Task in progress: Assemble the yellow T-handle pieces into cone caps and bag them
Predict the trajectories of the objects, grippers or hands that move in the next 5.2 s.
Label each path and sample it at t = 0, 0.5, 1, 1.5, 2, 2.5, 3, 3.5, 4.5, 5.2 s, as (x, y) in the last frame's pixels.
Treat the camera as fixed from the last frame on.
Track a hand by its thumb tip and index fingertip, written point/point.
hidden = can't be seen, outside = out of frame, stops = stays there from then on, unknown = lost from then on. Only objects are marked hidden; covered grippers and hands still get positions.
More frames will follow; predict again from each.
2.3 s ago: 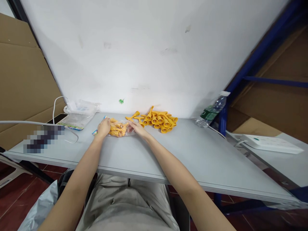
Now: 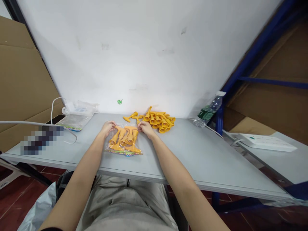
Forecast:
clear bag full of yellow pieces: (125, 141) (124, 141) (123, 140) (122, 141) (122, 141) (123, 142) (123, 142) (123, 144) (128, 131) (192, 124)
left hand: (115, 127)/(115, 124) (118, 125)/(117, 124) (119, 121)/(117, 119) (120, 121)/(118, 119) (126, 127)/(123, 124) (127, 128)/(126, 126) (124, 128)/(123, 123) (125, 126)/(123, 123) (109, 116)/(108, 117) (113, 121)/(111, 118)
right hand: (140, 128)/(139, 126) (137, 126)/(140, 129) (134, 127)/(137, 121) (133, 126)/(138, 126) (134, 127)/(139, 126) (130, 130)/(133, 129) (126, 130)/(126, 128) (126, 133)/(129, 132) (134, 121)/(136, 120) (197, 125)/(198, 123)

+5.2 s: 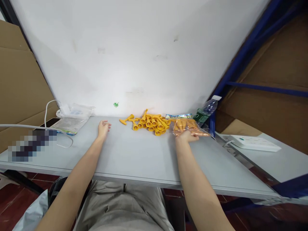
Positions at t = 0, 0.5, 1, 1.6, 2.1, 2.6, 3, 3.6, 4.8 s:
clear bag full of yellow pieces: (187, 126) (179, 126) stops
clear bag with colorful header: hidden hidden hidden hidden hidden (105, 118) (97, 123) (97, 125) (102, 127)
yellow T-handle cone piece: hidden hidden hidden hidden hidden (127, 121) (127, 121) (127, 122) (131, 126)
left hand: (109, 124)/(107, 122) (111, 125)/(110, 122) (108, 126)/(108, 122) (84, 125)/(81, 121) unknown
right hand: (191, 128)/(192, 126) (176, 127)/(195, 128) (175, 126)/(182, 123) (156, 122)/(152, 117) (153, 124)/(149, 120) (150, 125)/(145, 121) (133, 123)/(129, 122) (128, 121)/(126, 121) (134, 128)/(133, 130)

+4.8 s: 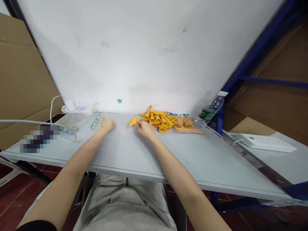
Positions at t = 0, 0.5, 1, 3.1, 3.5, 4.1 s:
clear bag with colorful header: (106, 123) (106, 123) (107, 121) (124, 127) (119, 127) (112, 125)
yellow T-handle cone piece: (135, 122) (132, 125) (135, 130) (120, 127) (117, 128) (118, 130)
left hand: (115, 122)/(111, 123) (114, 121)/(109, 125) (127, 124)/(123, 124) (107, 124)/(109, 121) (112, 123)/(117, 121) (105, 125)/(107, 122)
right hand: (137, 124)/(137, 126) (134, 127)/(133, 128) (141, 134)/(141, 132) (125, 132)/(124, 128) (120, 132)/(118, 128) (142, 125)/(141, 123)

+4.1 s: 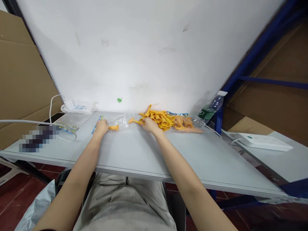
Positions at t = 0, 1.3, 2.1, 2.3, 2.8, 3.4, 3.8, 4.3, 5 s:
clear bag with colorful header: (112, 124) (117, 127) (119, 128) (118, 127) stops
yellow T-handle cone piece: (137, 122) (133, 124) (125, 122) (119, 120) stops
yellow T-handle cone piece: hidden hidden hidden hidden (143, 118) (142, 116) (139, 117) (134, 113) (134, 126)
left hand: (105, 125)/(107, 122) (115, 123)/(116, 121) (120, 124)/(121, 122) (117, 123)/(118, 121) (113, 122)/(115, 120) stops
right hand: (142, 124)/(141, 122) (138, 128)/(137, 124) (127, 126)/(128, 121) (134, 123)/(132, 120) (144, 122)/(140, 114) (139, 122)/(136, 121) (140, 118)/(136, 118) (134, 113)/(132, 114) (133, 130)/(132, 125)

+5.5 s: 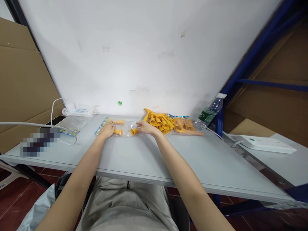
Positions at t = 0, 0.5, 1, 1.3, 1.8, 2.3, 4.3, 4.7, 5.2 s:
yellow T-handle cone piece: (135, 131) (136, 131) (141, 121) (141, 125) (136, 125) (135, 125) (124, 126) stops
left hand: (114, 125)/(115, 123) (114, 125)/(115, 123) (115, 125)/(116, 123) (115, 125)/(116, 123) (118, 125)/(119, 122) (120, 123)/(121, 124) (111, 120)/(113, 118) (111, 127)/(110, 123) (114, 128)/(113, 124)
right hand: (139, 131)/(135, 125) (143, 130)/(141, 130) (145, 124)/(145, 124) (147, 125)/(146, 126) (141, 128)/(141, 129) (140, 128)/(142, 128) (124, 137)/(123, 134) (125, 130)/(123, 129) (125, 131)/(126, 128)

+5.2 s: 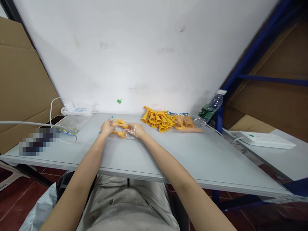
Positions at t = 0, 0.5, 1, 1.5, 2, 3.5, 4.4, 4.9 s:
yellow T-handle cone piece: hidden (148, 110) (148, 110) (150, 110) hidden (144, 130) (134, 124) (131, 123)
left hand: (114, 127)/(113, 123) (111, 125)/(114, 120) (117, 123)/(118, 120) stops
right hand: (125, 130)/(125, 127) (126, 127)/(127, 124) (144, 118)/(140, 116) (145, 118)/(142, 119) unknown

